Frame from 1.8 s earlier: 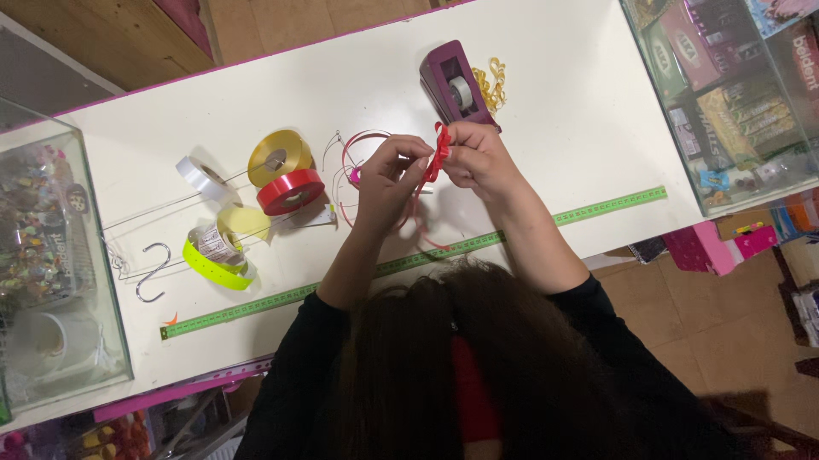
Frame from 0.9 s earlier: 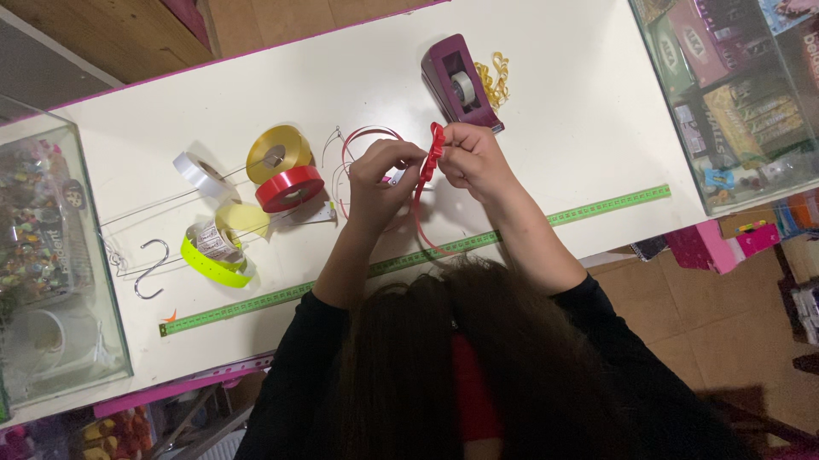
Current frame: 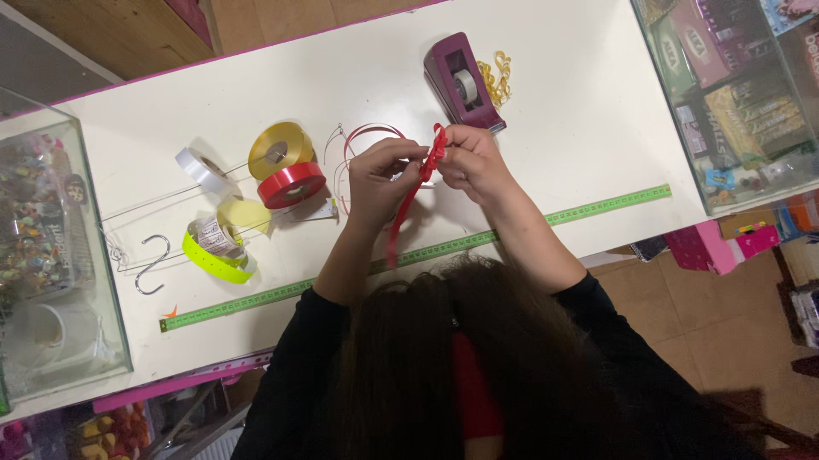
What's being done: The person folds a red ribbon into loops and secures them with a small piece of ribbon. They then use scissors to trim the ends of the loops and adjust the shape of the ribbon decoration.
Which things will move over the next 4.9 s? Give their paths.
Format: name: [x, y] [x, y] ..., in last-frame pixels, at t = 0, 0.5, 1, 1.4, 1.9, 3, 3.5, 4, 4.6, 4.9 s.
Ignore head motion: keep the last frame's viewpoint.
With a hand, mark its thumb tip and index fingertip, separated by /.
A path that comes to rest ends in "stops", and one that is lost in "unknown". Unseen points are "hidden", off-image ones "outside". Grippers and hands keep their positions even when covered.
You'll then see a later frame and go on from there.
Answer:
looped red ribbon strip: [433, 156] [447, 131] [430, 131] [412, 145] [409, 142] [407, 145] [410, 148] [411, 150] [424, 135] [420, 137]
left hand: [421, 161]/[426, 149] [388, 149]/[390, 127] [448, 161]/[437, 144] [424, 153]/[419, 137] [410, 149]/[415, 147] [412, 142]/[417, 136] [421, 153]/[404, 135] [424, 157]/[412, 141] [425, 159]/[427, 151] [425, 160]/[419, 151]
right hand: [436, 152]/[441, 155] [457, 127]/[461, 133] [442, 133]/[447, 142] [424, 146]/[438, 162] [419, 146]/[436, 164] [425, 159]/[439, 132] [427, 163]/[448, 150] [430, 163]/[450, 152] [435, 154]/[460, 145] [429, 157]/[456, 149]

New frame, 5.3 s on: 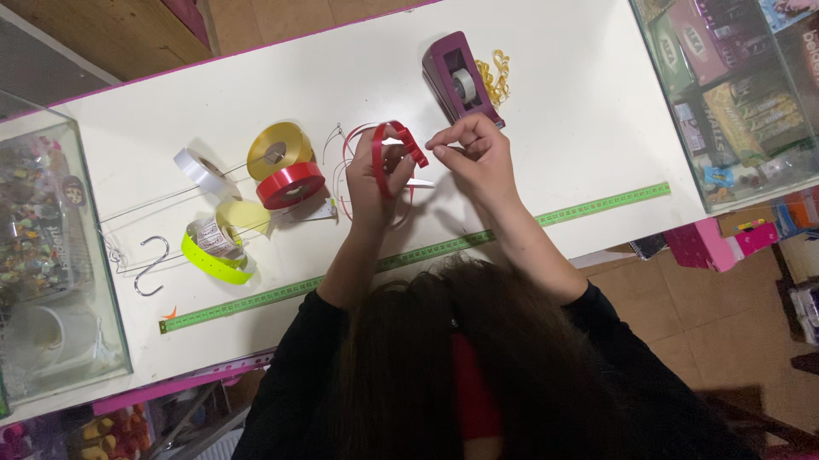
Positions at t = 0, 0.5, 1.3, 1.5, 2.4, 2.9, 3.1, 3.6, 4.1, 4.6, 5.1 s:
looped red ribbon strip: [408, 141] [416, 144] [419, 148] [420, 149] [427, 152] [430, 150] [427, 150] [426, 149] [426, 150] [428, 151] [429, 156]
left hand: [414, 154]/[408, 142] [422, 161]/[420, 164] [424, 162]/[418, 164] [422, 166]/[413, 143] [432, 171]/[425, 146] [433, 170]/[433, 162] [430, 165]/[430, 161] [428, 163]/[428, 161] [426, 166]/[426, 162] [430, 167]/[428, 164] [431, 176]/[428, 174]
right hand: [431, 149]/[450, 138] [429, 153]/[454, 142] [432, 154]/[450, 137] [436, 153]/[449, 139] [433, 168]/[444, 126] [436, 165]/[443, 121] [436, 163]/[445, 121] [438, 157]/[450, 125] [439, 156]/[453, 129] [440, 154]/[445, 127] [439, 164]/[441, 130]

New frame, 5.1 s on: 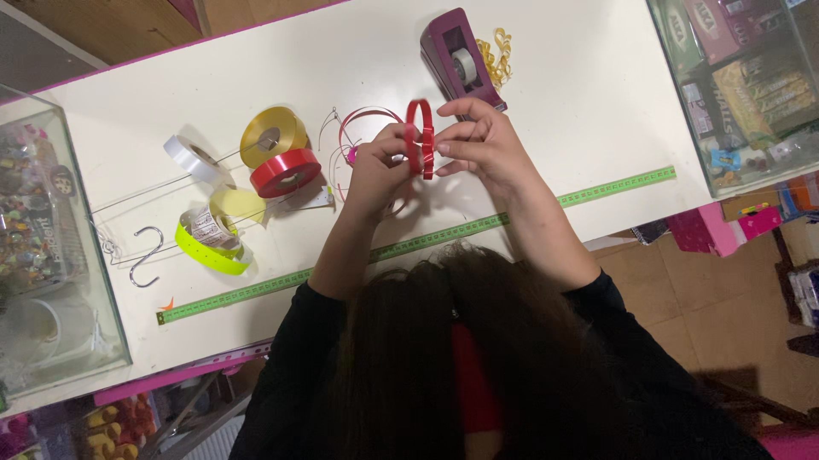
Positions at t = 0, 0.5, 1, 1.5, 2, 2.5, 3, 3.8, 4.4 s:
looped red ribbon strip: [427, 143] [429, 142] [427, 140] [428, 141] [429, 142] [431, 144] [441, 132] [433, 147] [432, 148]
left hand: [429, 164]/[427, 162] [434, 162]/[430, 157] [430, 159]/[428, 155] [433, 160]/[431, 153] [432, 158]/[433, 154] [430, 161]/[432, 159] [428, 148]/[433, 146] [432, 159]/[430, 137] [431, 158]/[426, 136]
right hand: [438, 152]/[440, 115] [437, 150]/[443, 114] [436, 149]/[445, 112] [436, 150]/[449, 128] [440, 151]/[450, 121] [440, 157]/[441, 113] [446, 135]/[454, 107] [431, 152]/[447, 115] [432, 150]/[441, 143]

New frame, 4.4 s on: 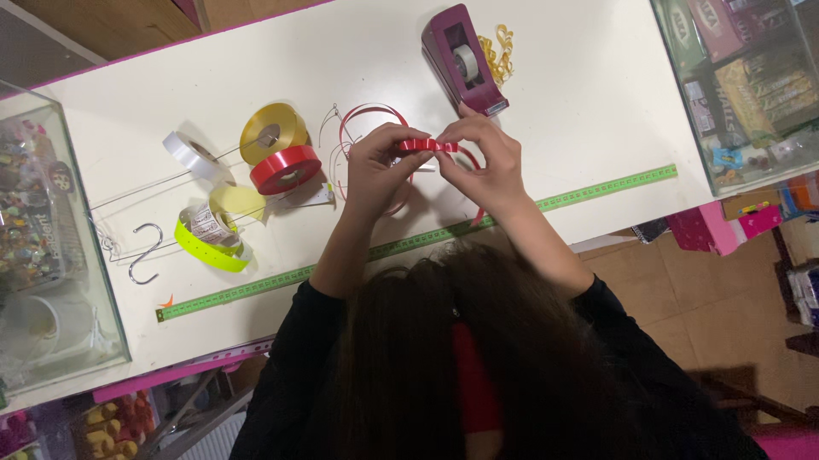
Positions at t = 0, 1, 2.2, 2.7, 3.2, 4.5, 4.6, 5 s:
looped red ribbon strip: [434, 146] [426, 141] [412, 145] [396, 118] [383, 117] [408, 124] stops
left hand: [433, 156]/[428, 134] [427, 145]/[417, 128] [408, 140]/[391, 124] [400, 137]/[394, 122] [385, 131]/[371, 112] [404, 141]/[401, 140] [402, 141]/[399, 139] [410, 140]/[398, 135]
right hand: [434, 147]/[443, 140] [432, 140]/[436, 132] [413, 164]/[422, 136] [405, 131]/[406, 120] [413, 150]/[409, 141] [411, 123]/[406, 84] stops

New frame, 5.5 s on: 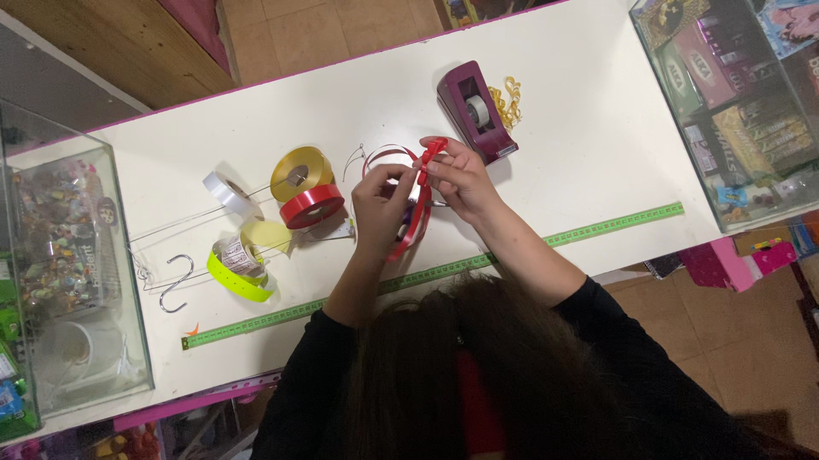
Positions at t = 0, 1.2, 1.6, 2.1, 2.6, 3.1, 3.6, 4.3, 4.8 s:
right hand: [427, 166]/[424, 140] [420, 180]/[418, 164] [424, 179]/[421, 167] [422, 179]/[417, 170] [420, 185]/[419, 178] [420, 183]/[421, 181] [419, 184]/[418, 181] [423, 185]/[429, 173] [422, 183]/[430, 172]

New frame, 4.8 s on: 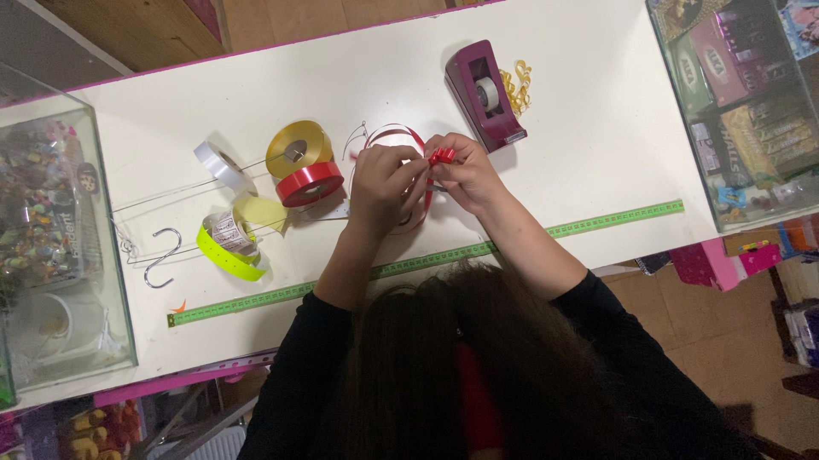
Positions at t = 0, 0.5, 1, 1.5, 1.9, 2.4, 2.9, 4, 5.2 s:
looped red ribbon strip: [438, 157] [431, 159] [427, 153] [430, 147] [428, 151] [451, 150] [432, 150] [430, 151] [403, 141]
left hand: [426, 168]/[427, 164] [421, 162]/[417, 159] [415, 163]/[414, 164] [428, 160]/[423, 154] [420, 158]/[419, 156] [438, 167]/[438, 167] [440, 167]/[440, 168] [413, 169]/[403, 136] [421, 190]/[403, 140]
right hand: [429, 167]/[438, 156] [418, 164]/[429, 160] [417, 163]/[427, 157] [431, 155]/[433, 153] [424, 158]/[421, 156] [452, 145]/[457, 152] [438, 155]/[436, 169] [435, 161]/[438, 144] [443, 199]/[418, 174]

